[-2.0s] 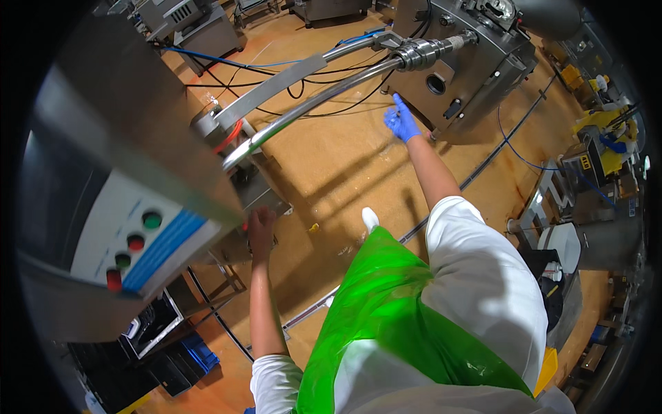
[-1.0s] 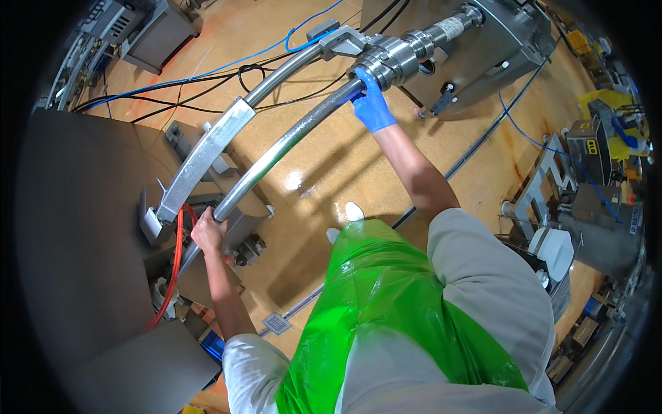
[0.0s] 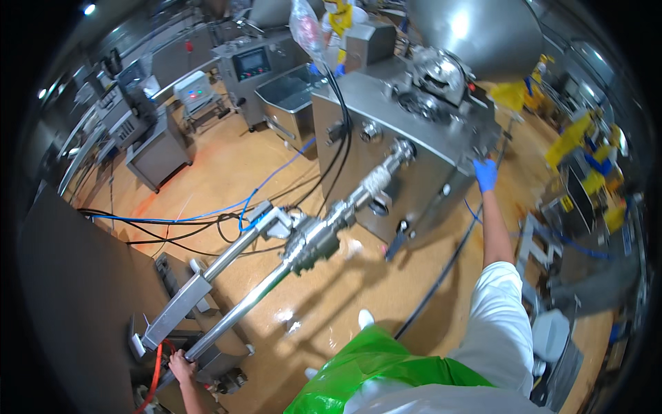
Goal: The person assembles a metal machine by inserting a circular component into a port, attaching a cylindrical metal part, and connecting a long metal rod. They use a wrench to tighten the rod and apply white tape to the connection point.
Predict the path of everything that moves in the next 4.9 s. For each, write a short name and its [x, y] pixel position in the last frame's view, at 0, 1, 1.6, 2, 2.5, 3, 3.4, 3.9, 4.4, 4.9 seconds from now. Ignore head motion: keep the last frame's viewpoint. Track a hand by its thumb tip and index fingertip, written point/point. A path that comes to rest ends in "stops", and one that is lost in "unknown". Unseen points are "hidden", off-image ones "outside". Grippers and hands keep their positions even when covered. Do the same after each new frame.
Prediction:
long steel hook wrench: [477, 154] [483, 175] [326, 288] [328, 289] [309, 269] [306, 264] [314, 270] [325, 289] [330, 295] [332, 299]
left hand: [193, 363]/[184, 359] [243, 326]/[229, 317] [242, 318]/[237, 314] [243, 318]/[238, 313] [243, 318]/[238, 313] [242, 317]/[238, 313] [242, 318]/[238, 314] [244, 320]/[238, 315] [243, 320]/[237, 316] [238, 321]/[229, 316]
right hand: [468, 162]/[477, 164] [490, 201]/[489, 199] [360, 303]/[342, 285] [348, 290]/[326, 280] [314, 268]/[304, 261] [309, 260]/[302, 255] [323, 267]/[312, 262] [351, 293]/[329, 282] [354, 304]/[339, 291] [357, 307]/[338, 293]

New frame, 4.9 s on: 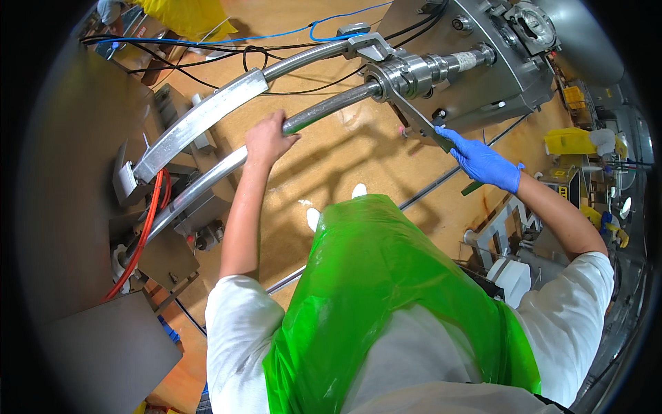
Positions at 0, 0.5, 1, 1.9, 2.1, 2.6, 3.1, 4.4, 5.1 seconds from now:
long steel hook wrench: [432, 132] [425, 138] [419, 145] [422, 152] [413, 153] [410, 151] [406, 154] [401, 154] [426, 138]
left hand: [290, 134]/[278, 127] [272, 151]/[258, 145] [272, 151]/[258, 146] [251, 166]/[236, 159] [246, 169]/[231, 160] [248, 165]/[233, 162] [246, 168]/[231, 164] [244, 167]/[231, 164] [344, 151]/[329, 120]
right hand: [454, 151]/[439, 131] [449, 165]/[442, 146] [439, 175]/[437, 156] [435, 175]/[432, 165] [428, 177]/[425, 164] [423, 176]/[422, 164] [417, 177]/[418, 165] [409, 175]/[412, 167] [440, 171]/[436, 165]

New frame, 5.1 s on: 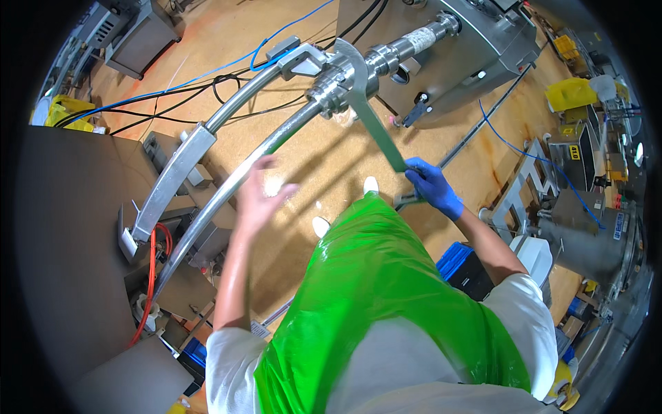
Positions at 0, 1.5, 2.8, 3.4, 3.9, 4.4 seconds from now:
long steel hook wrench: [385, 142] [363, 113] [366, 110] [398, 128] [521, 89] hidden
left hand: [290, 186]/[270, 158] [362, 96]/[357, 94] [373, 91]/[371, 101] [388, 110]/[399, 120] [491, 93]/[480, 76] [382, 170]/[377, 173]
right hand: [407, 175]/[403, 168] [352, 114]/[350, 116] [357, 125]/[355, 125] [410, 143]/[410, 142] [516, 109]/[514, 111] [507, 54]/[506, 56]

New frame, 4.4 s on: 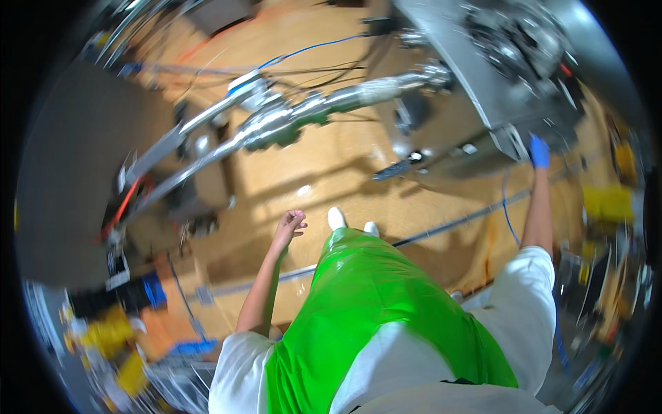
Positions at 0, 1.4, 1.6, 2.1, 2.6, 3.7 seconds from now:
left hand: [304, 213]/[304, 214] [175, 283]/[179, 281] [149, 260]/[155, 258] [125, 225]/[134, 225] [138, 240]/[147, 241] [233, 263]/[234, 263]
right hand: [537, 139]/[536, 142] [146, 234]/[141, 227] [138, 209]/[135, 198] [133, 221]/[130, 207] [130, 223]/[130, 211] [474, 163]/[490, 173]

